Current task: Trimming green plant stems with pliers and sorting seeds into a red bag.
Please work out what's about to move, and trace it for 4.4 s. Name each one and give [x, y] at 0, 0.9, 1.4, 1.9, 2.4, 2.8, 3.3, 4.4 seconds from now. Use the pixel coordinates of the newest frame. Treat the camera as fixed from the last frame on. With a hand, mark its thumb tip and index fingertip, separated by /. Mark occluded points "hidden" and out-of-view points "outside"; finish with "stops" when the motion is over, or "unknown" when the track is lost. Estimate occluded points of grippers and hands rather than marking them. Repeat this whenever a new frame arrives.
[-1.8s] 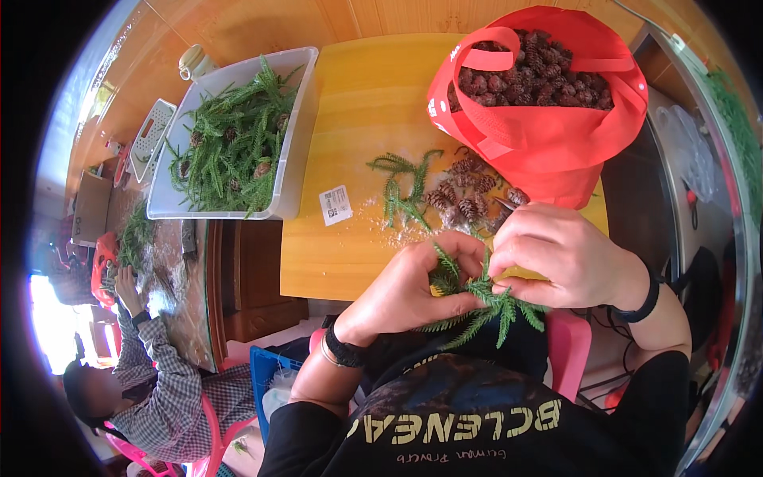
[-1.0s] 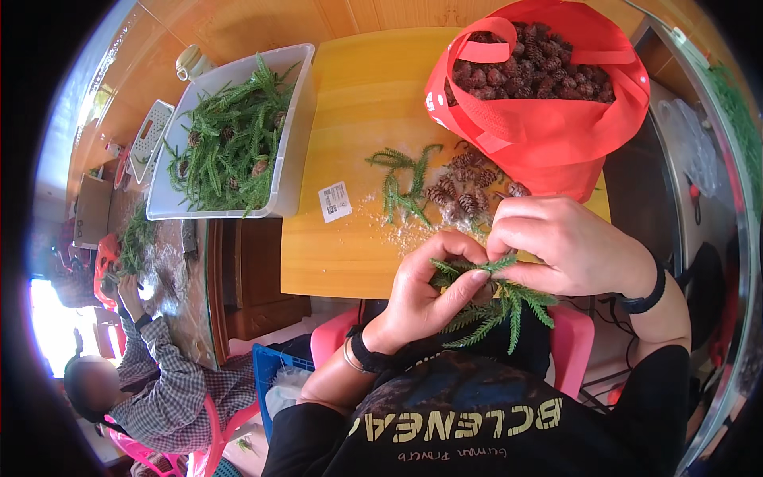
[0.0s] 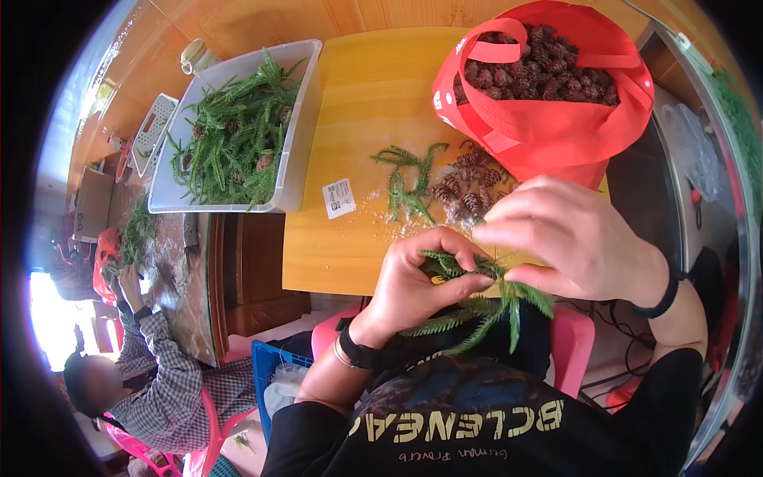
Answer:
green fir sprig with pine cone: [486, 291] [481, 309] [480, 303] [483, 293] [482, 281] [481, 276] [481, 306] [484, 292]
left hand: [482, 279]/[465, 267] [487, 290]/[470, 270] [481, 283]/[465, 267] [476, 284]/[464, 267] [480, 275]/[472, 267] [478, 269]/[469, 260] [484, 301]/[466, 276] [480, 280]/[464, 269]
right hand: [514, 270]/[500, 240] [513, 274]/[514, 259] [522, 267]/[518, 245] [517, 261]/[524, 237] [518, 261]/[525, 238] [519, 255]/[528, 245] [522, 272]/[527, 257] [528, 266]/[530, 243]

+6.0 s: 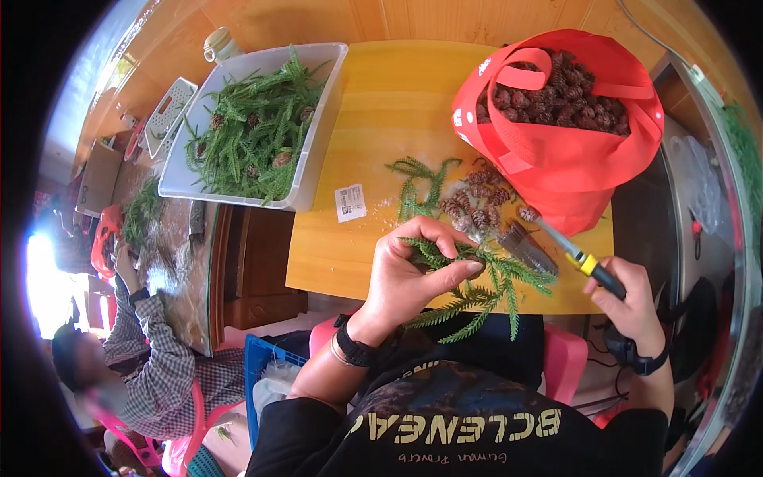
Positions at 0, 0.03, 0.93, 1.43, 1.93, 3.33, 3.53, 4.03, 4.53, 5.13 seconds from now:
yellow and black pliers: [584, 261] [580, 265] [553, 267] [557, 273] [560, 290] [548, 278] [549, 277] [547, 278] [546, 281] [537, 282]
green fir sprig with pine cone: [484, 277] [485, 276] [480, 274] [485, 285] [485, 285] [483, 300] [482, 300] [479, 294] stops
left hand: [474, 269]/[450, 256] [474, 269]/[450, 256] [474, 265]/[461, 261] [478, 279]/[459, 267] [478, 281]/[461, 274] [476, 288]/[451, 262] [476, 283]/[456, 267] [477, 280]/[456, 273] [477, 278]/[453, 271] [468, 278]/[446, 268]
right hand: [591, 290]/[602, 287] [588, 298]/[600, 293] [571, 305]/[601, 298] [571, 315]/[599, 302] [580, 327]/[601, 311] [561, 320]/[574, 292] [563, 316]/[578, 290] [563, 315]/[582, 296] [565, 317]/[578, 297] [554, 321]/[565, 300]

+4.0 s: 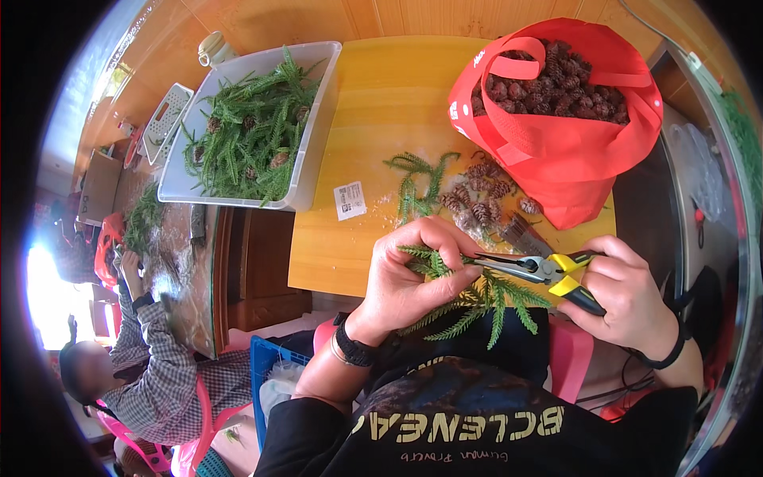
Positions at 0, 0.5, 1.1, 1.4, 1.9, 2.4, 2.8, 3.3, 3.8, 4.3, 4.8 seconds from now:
yellow and black pliers: [547, 271] [546, 274] [537, 274] [547, 263] [541, 260] [541, 260] [546, 256] [568, 232] [558, 241] stops
green fir sprig with pine cone: [477, 289] [475, 288] [473, 288] [477, 279] [470, 271] [475, 272] [481, 278] [479, 258] [309, 149] [233, 114] hidden
left hand: [475, 275]/[453, 268] [475, 273]/[451, 267] [467, 273]/[443, 264] [472, 273]/[447, 256] [480, 279]/[457, 268] [480, 277]/[457, 260] [469, 264]/[458, 248] [454, 237]/[446, 227] [264, 143]/[267, 141] [193, 108]/[194, 106] [259, 154]/[262, 138]
right hand: [565, 308]/[584, 288] [567, 309]/[579, 288] [556, 314]/[567, 292] [557, 315]/[575, 289] [559, 293]/[570, 271] [553, 302]/[567, 279] [563, 302]/[576, 284] [577, 264]/[588, 258] [585, 256]/[592, 239] [585, 271]/[592, 250] [583, 276]/[589, 258]

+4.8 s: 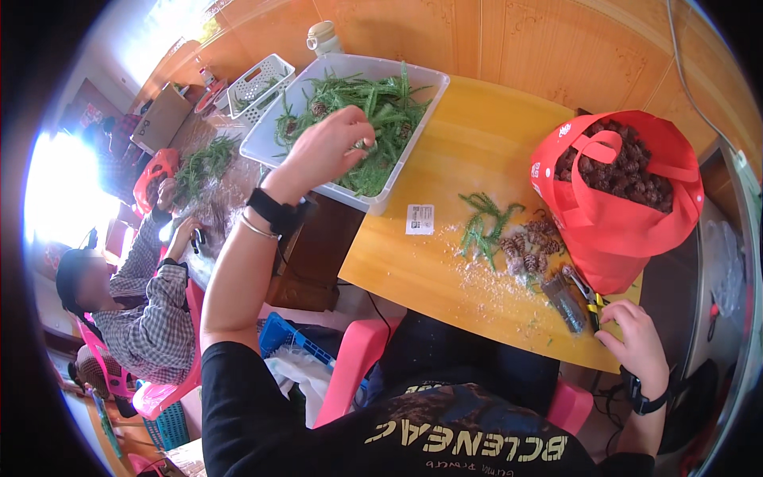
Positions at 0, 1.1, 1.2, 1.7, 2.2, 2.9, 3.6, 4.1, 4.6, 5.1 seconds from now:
green fir sprig with pine cone: [367, 143] [323, 74] [348, 96] hidden hidden hidden hidden hidden hidden hidden
green fir sprig with pine cone: hidden hidden hidden hidden [350, 140] [350, 140] [348, 138] [380, 141] [386, 132] [378, 142]
left hand: [357, 150]/[366, 136] [319, 96]/[314, 78] [326, 108]/[329, 87] [381, 128]/[371, 137] [495, 259]/[510, 241] [491, 259]/[500, 240] [348, 145]/[329, 143] [378, 150]/[367, 134] [376, 143]/[370, 126] [369, 143]/[367, 132]
right hand: [602, 337]/[611, 322] [595, 342]/[602, 328] [594, 341]/[601, 328] [590, 332]/[595, 323] [545, 281]/[548, 270] [521, 285]/[518, 271] [515, 303]/[515, 286] [516, 309]/[516, 293] unknown

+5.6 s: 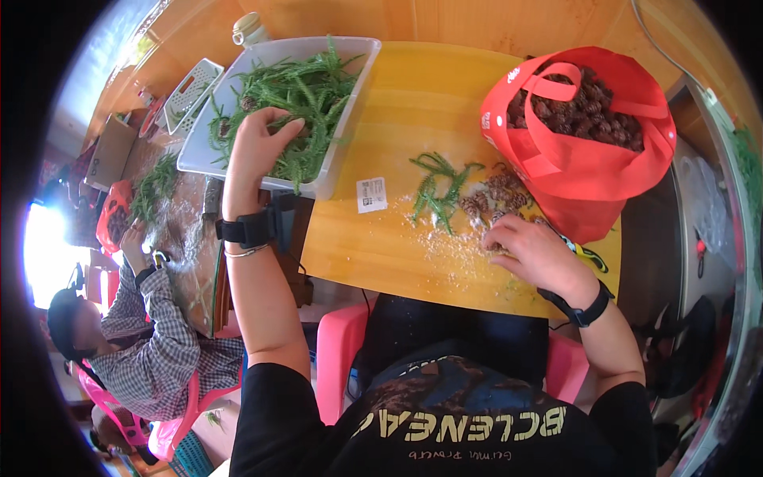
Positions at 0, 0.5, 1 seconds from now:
small brown pine cone: [496, 242] [484, 227] [509, 241]
left hand: [299, 121]/[287, 119] [386, 147]/[396, 138] [507, 241]/[511, 223]
right hand: [497, 262]/[495, 247] [490, 257]/[487, 242] [518, 258]/[516, 227]

